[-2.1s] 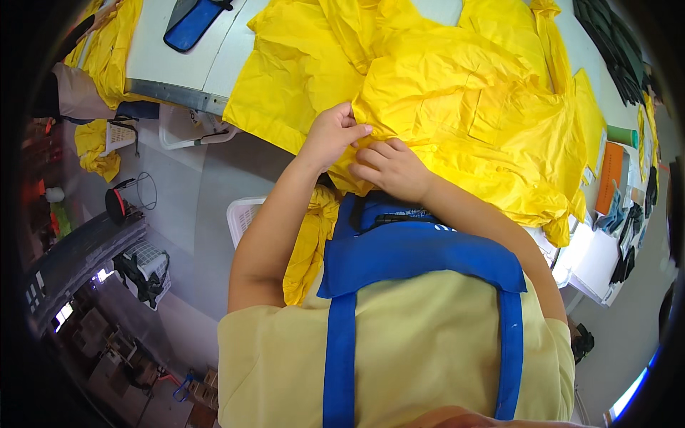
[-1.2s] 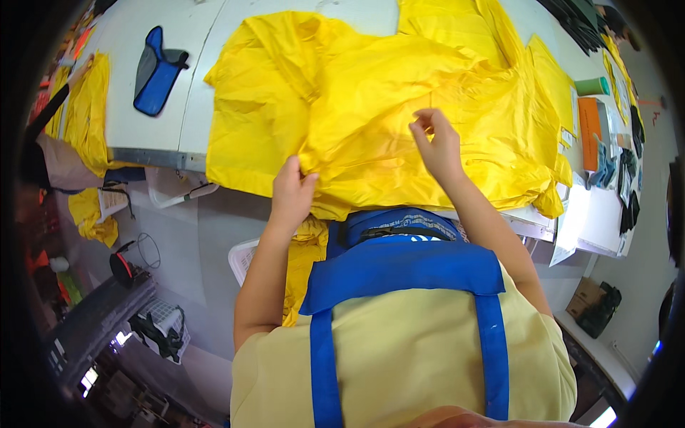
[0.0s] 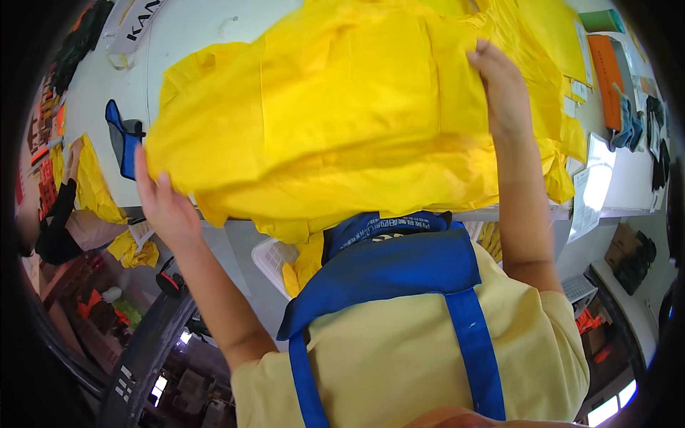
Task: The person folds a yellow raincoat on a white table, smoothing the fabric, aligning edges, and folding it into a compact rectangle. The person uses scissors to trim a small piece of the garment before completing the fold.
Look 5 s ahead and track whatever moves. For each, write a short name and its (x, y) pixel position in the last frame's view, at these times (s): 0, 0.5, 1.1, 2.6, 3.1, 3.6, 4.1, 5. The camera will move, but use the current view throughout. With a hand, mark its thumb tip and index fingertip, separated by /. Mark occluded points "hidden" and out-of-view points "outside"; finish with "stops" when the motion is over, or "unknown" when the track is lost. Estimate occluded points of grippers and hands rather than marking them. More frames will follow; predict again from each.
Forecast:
yellow raincoat: (359, 112) (348, 110) (338, 112) (353, 105) (382, 104) (340, 134) (339, 121) (348, 141)
left hand: (162, 167)/(143, 144) (252, 121)/(199, 101) (147, 54)/(156, 39) (301, 104)/(293, 73) (408, 4)/outside (336, 172)/(336, 164) (217, 158)/(210, 146) (298, 119)/(270, 113)
right hand: (468, 52)/(458, 44) (411, 177)/(415, 156) (431, 100)/(422, 85) (408, 8)/outside (519, 3)/(528, 4) (595, 152)/(588, 141) (629, 159)/(619, 142) (600, 162)/(591, 149)

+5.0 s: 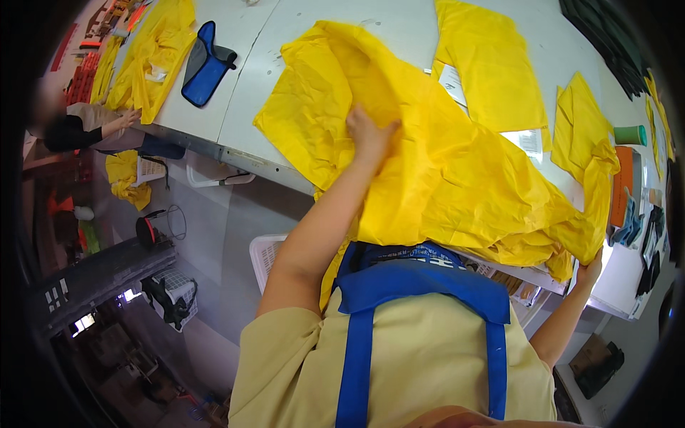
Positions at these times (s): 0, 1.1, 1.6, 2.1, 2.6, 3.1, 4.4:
yellow raincoat: (423, 166) (442, 169) (500, 121) hidden (474, 66) (464, 134) (428, 107)
left hand: (401, 126)/(377, 110) (157, 95)/(162, 89) (175, 9)/(177, 13) unknown

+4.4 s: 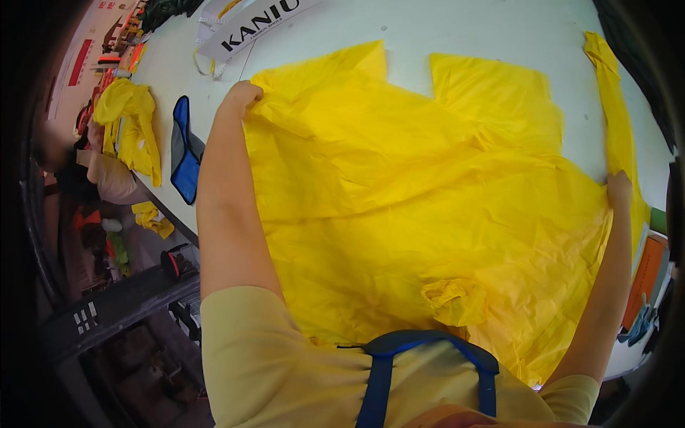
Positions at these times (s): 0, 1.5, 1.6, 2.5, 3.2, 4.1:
yellow raincoat: (417, 214) (425, 238) (427, 240) (500, 338) (549, 375) (520, 417)
printed white paper sheets: (579, 363) (579, 363) (579, 363) (579, 363) (584, 352) (576, 396)
left hand: (260, 97)/(257, 97) (436, 283)/(437, 246) (441, 287)/(443, 250) (471, 388)/(481, 386) (510, 398)/(519, 390) (520, 420)/(523, 417)
right hand: (607, 170)/(615, 171) (498, 285)/(502, 268) (498, 285)/(501, 267) (568, 349)/(578, 345) (564, 366)/(561, 379) (551, 347)/(554, 343)

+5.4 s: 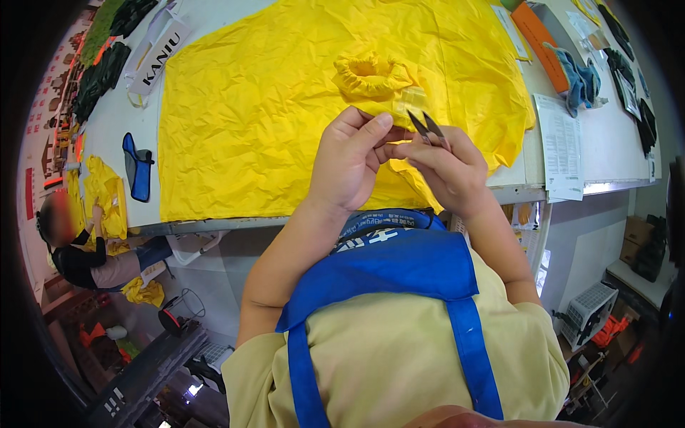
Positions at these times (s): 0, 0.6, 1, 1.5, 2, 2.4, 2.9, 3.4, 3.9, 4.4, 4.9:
yellow raincoat: (337, 107) (342, 105) (343, 106) (342, 106) (340, 103) (342, 105) (325, 114) (335, 113) (348, 120) (340, 127) (315, 129)
small thread scissors: (428, 129) (442, 139) (430, 129) (420, 132) (539, 133) (534, 147) stops
left hand: (379, 118)/(391, 107) (372, 115)/(386, 100) (373, 117)/(387, 106) (384, 123)/(391, 119) (331, 126)/(356, 104) (366, 158)/(363, 133) (357, 148)/(364, 122) (302, 147)/(299, 138) (247, 159)/(253, 155) (242, 190)/(240, 183) (223, 169)/(225, 175)
right hand: (418, 154)/(414, 145) (445, 150)/(446, 117) (434, 147)/(435, 116) (434, 146)/(434, 116) (537, 129)/(551, 131) (385, 151)/(377, 131) (377, 134)/(382, 117) (365, 158)/(352, 131) (525, 142)/(516, 130) (470, 134)/(473, 124) (398, 207)/(390, 170)

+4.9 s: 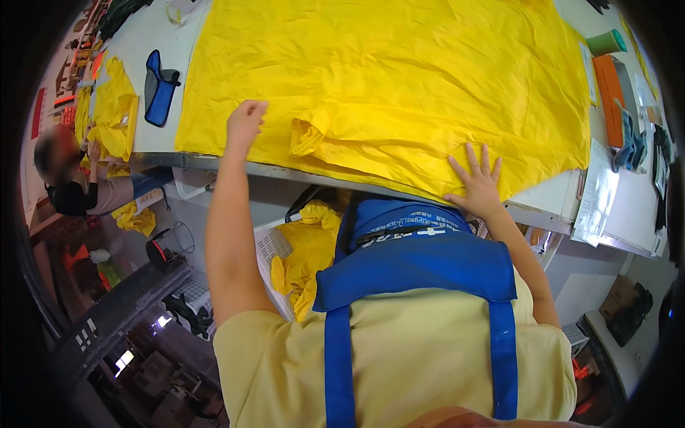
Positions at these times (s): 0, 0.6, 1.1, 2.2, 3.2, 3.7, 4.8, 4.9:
yellow raincoat: (385, 91) (375, 91) (372, 88) (379, 102) (411, 85) (380, 96) stops
left hand: (269, 105)/(269, 112) (284, 121)/(281, 120) (268, 124)/(277, 123) (218, 159)/(212, 158) (360, 89)/(361, 65) (379, 98)/(377, 72) (219, 111)/(208, 100) (228, 105)/(216, 92)
right hand: (448, 198)/(452, 159) (465, 168)/(477, 143) unknown

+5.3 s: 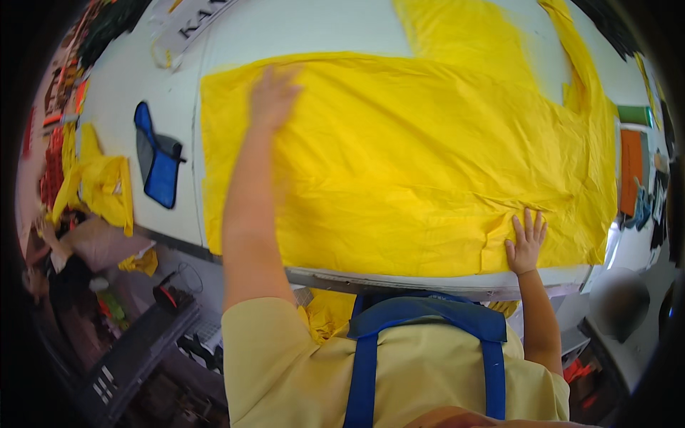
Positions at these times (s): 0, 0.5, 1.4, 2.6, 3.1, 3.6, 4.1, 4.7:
yellow raincoat: (412, 166) (432, 190) (426, 179) (433, 170) (421, 169) (427, 167) (429, 166) (425, 173)
left hand: (304, 94)/(305, 73) (518, 137)/(529, 109) (527, 191)/(531, 176) (493, 67)/(481, 44) (491, 219)/(507, 207) (530, 233)/(537, 218) (502, 183)/(498, 157) (510, 208)/(521, 188)
right hand: (508, 238)/(515, 216) (598, 87)/(607, 83) (565, 166)/(569, 143) (587, 209)/(588, 199) (513, 196)/(513, 146) (530, 190)/(541, 190) (526, 203)/(536, 204) (543, 218)/(551, 228)

